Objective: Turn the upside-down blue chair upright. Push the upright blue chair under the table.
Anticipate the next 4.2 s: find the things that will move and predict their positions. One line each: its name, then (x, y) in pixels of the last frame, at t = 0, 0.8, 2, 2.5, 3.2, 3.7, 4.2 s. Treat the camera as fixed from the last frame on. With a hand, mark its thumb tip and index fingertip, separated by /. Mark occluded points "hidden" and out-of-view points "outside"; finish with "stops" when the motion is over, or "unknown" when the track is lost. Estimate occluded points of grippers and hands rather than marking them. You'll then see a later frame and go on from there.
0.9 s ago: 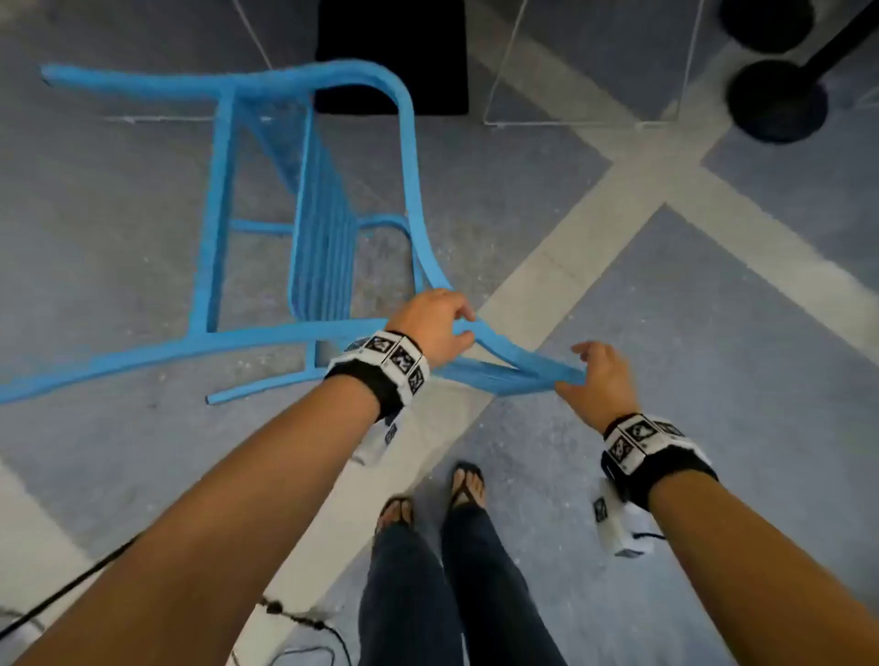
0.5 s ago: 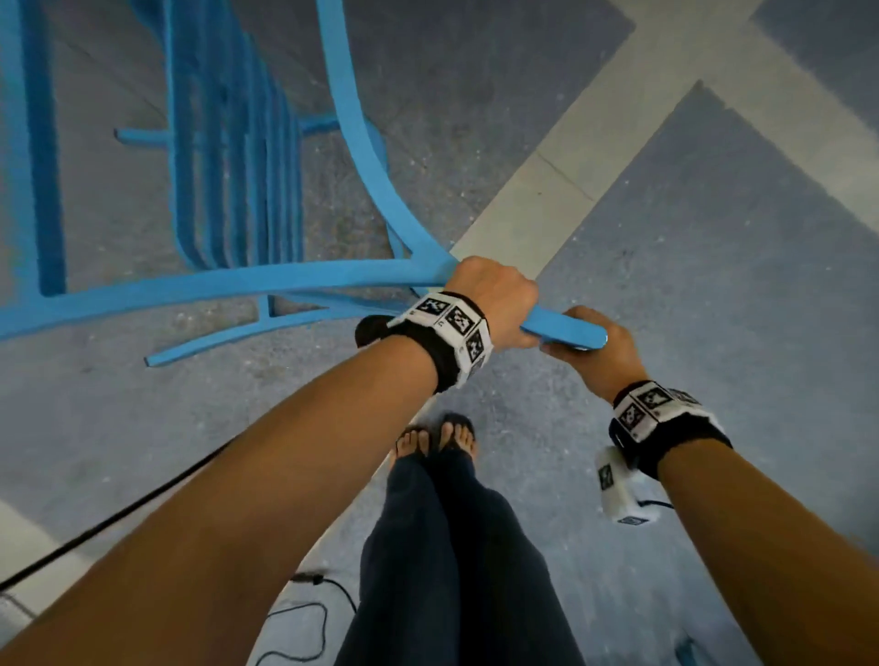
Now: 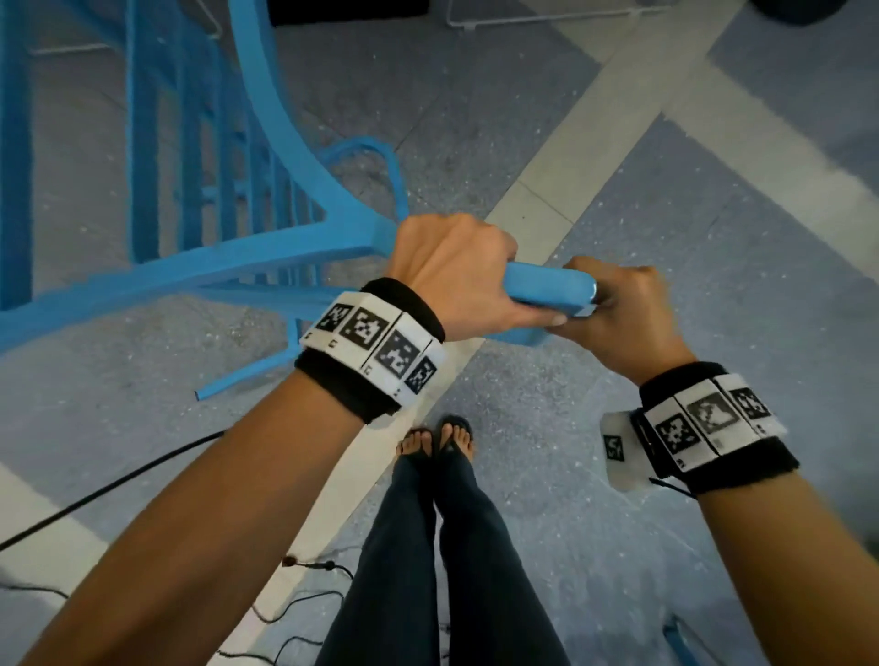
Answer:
blue slatted chair: (254, 227) hidden outside (11, 548) outside outside outside
right hand: (535, 314)/(552, 300) (656, 339)/(770, 356) outside (367, 559)/(403, 581) outside outside outside

